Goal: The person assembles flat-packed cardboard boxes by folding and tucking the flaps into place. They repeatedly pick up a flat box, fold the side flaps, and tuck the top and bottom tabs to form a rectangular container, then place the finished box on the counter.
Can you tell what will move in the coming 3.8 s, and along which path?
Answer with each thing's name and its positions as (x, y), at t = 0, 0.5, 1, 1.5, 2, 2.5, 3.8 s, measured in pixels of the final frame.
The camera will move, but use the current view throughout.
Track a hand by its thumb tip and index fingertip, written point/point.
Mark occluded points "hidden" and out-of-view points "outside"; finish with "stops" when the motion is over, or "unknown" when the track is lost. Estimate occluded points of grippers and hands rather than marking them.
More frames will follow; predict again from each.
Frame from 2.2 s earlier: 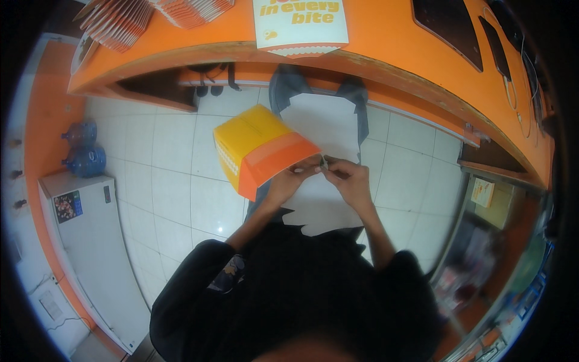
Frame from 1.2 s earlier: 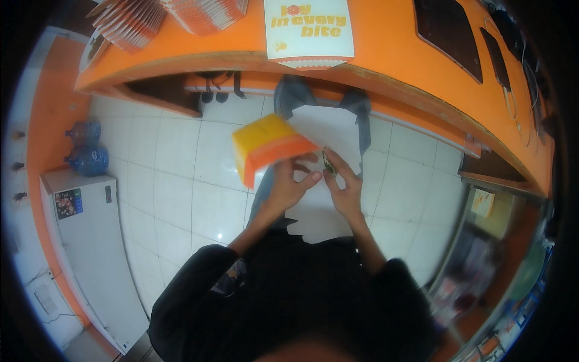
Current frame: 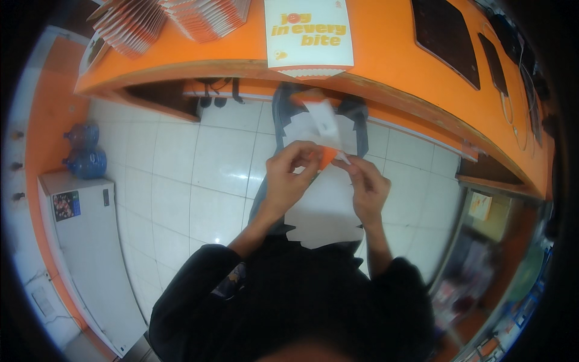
yellow, orange and white cardboard food box: (321, 145) (308, 171) (308, 180) (298, 165) (296, 149) (306, 138) (312, 171)
left hand: (321, 157)/(318, 146) (321, 159)/(322, 147) (319, 160)/(318, 146) (320, 163)/(316, 148) (324, 169)/(322, 153) (321, 165)/(323, 154) (310, 150)/(304, 141)
right hand: (345, 166)/(344, 161) (341, 158)/(335, 152) (339, 159)/(331, 153) (335, 166)/(331, 159) (337, 168)/(333, 163) (322, 171)/(349, 135) (340, 166)/(340, 159)

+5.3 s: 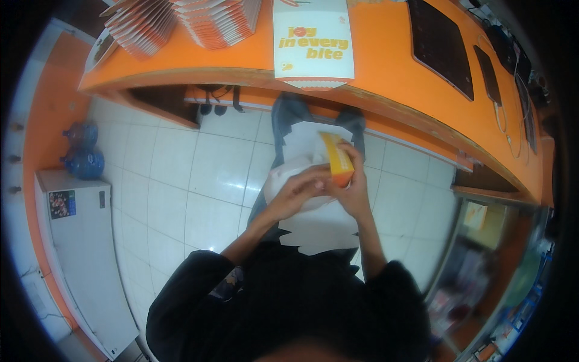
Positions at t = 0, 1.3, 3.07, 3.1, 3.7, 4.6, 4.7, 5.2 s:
yellow, orange and white cardboard food box: (312, 170) (326, 156) (338, 181) (348, 192) (402, 34) stops
yellow, orange and white cardboard food box: (318, 204) (318, 204) (318, 204) (318, 204) (318, 204) (319, 189) (318, 190) (318, 195)
left hand: (319, 183)/(330, 175) (309, 184)/(309, 168) (296, 173)/(303, 153) (291, 169)/(296, 150) (294, 182)/(285, 158) (288, 166)/(287, 157) (292, 165)/(288, 155) (303, 169)/(305, 157)
right hand: (326, 169)/(338, 150) (342, 192)/(348, 179) (396, 211)/(399, 202) (415, 225)/(416, 213) (382, 144)/(388, 125) (303, 181)/(312, 157) (310, 182)/(313, 162) (323, 156)/(337, 144)

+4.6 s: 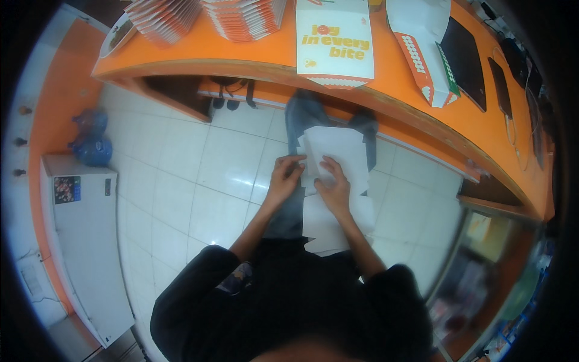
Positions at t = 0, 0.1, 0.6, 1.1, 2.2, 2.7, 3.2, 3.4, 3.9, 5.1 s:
yellow, orange and white cardboard food box: (337, 188) (335, 189) (337, 193) (338, 194) (344, 195) (344, 186) (345, 177) stops
left hand: (301, 164)/(301, 155) (305, 163)/(301, 153) (317, 169)/(319, 156) (322, 162)/(319, 159) (341, 187)/(342, 163) (312, 157)/(314, 152) (319, 165)/(316, 163) (324, 175)/(324, 166) (325, 170)/(326, 156) (306, 183)/(309, 162)
right hand: (315, 181)/(326, 157) (322, 182)/(327, 162) (337, 157)/(352, 145) (345, 162)/(348, 157) (348, 167)/(348, 165) (310, 196)/(323, 161) (330, 177)/(331, 173) (331, 175)/(330, 170) (328, 179)/(328, 169) (316, 325)/(325, 303)

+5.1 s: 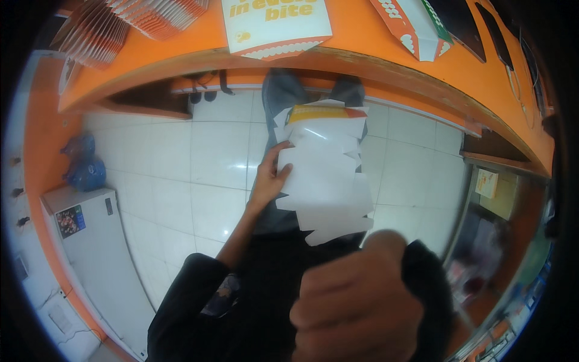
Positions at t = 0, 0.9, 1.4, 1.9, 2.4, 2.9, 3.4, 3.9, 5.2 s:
yellow, orange and white cardboard food box: (324, 165) (322, 163) (322, 163) (323, 163) (323, 159) (350, 164) (323, 143) (335, 153) (329, 164)
left hand: (291, 167)/(290, 145) (291, 166)/(290, 144) (291, 168)/(290, 145) (291, 168)/(291, 145) (294, 164)/(291, 144) (304, 160)/(292, 150) (304, 177)/(298, 174) (310, 185)/(307, 170) (283, 181)/(282, 169)
right hand: outside/(287, 342) outside/(309, 361) outside/(283, 353) outside/(282, 346) (303, 251)/(310, 239) (300, 206)/(306, 175) (319, 174)/(319, 170) (315, 178)/(313, 183) (288, 181)/(288, 178)

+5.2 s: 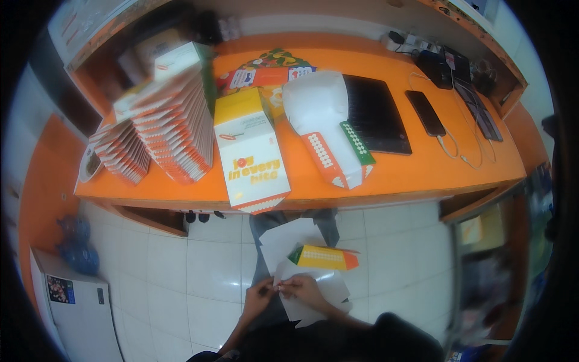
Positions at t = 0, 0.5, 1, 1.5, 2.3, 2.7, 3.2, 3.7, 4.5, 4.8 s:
yellow, orange and white cardboard food box: (312, 270) (313, 264) (293, 267) (288, 252) (260, 259) (252, 263) (259, 250) (262, 244) (257, 253) (260, 251)
left hand: (277, 288)/(275, 278) (278, 276)/(273, 270) (257, 263)/(254, 268) (270, 267)/(264, 262) (288, 265)/(284, 265) (287, 266)/(282, 262) (287, 272)/(284, 263) (288, 272)/(287, 267) (289, 272)/(291, 266) (292, 273)/(293, 269)
right hand: (281, 287)/(280, 285) (279, 272)/(275, 270) (288, 273)/(289, 261) (299, 272)/(298, 267) (299, 270)/(300, 266) (294, 275)/(294, 270) (295, 272)/(296, 269) (296, 276)/(295, 271) (299, 271)/(298, 268) (298, 276)/(298, 271)

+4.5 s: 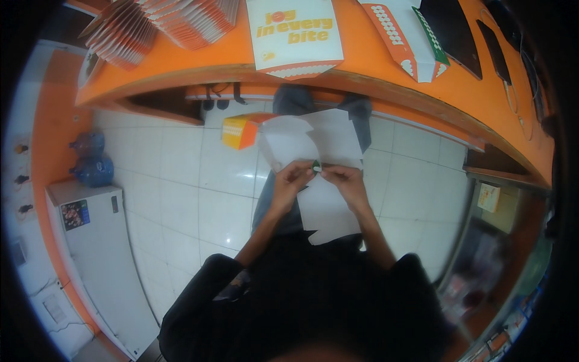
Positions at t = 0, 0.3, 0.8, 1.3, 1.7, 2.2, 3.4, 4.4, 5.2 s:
yellow, orange and white cardboard food box: (276, 143) (281, 141) (296, 136) (282, 152) (306, 147) (309, 148) (310, 177) (317, 181) (310, 180)
left hand: (310, 171)/(313, 165) (313, 174)/(315, 168) (321, 175)/(320, 176) (325, 153)/(304, 148) (328, 154)/(323, 151) (325, 152)/(325, 150) (329, 176)/(328, 167) (328, 163)/(323, 153) (325, 168)/(323, 158)
right hand: (322, 173)/(321, 169) (320, 179)/(321, 172) (314, 180)/(324, 146) (327, 180)/(323, 157) (326, 156)/(344, 138) (344, 147)/(345, 143) (335, 173)/(334, 164) (344, 168)/(340, 158) (332, 164)/(335, 162)

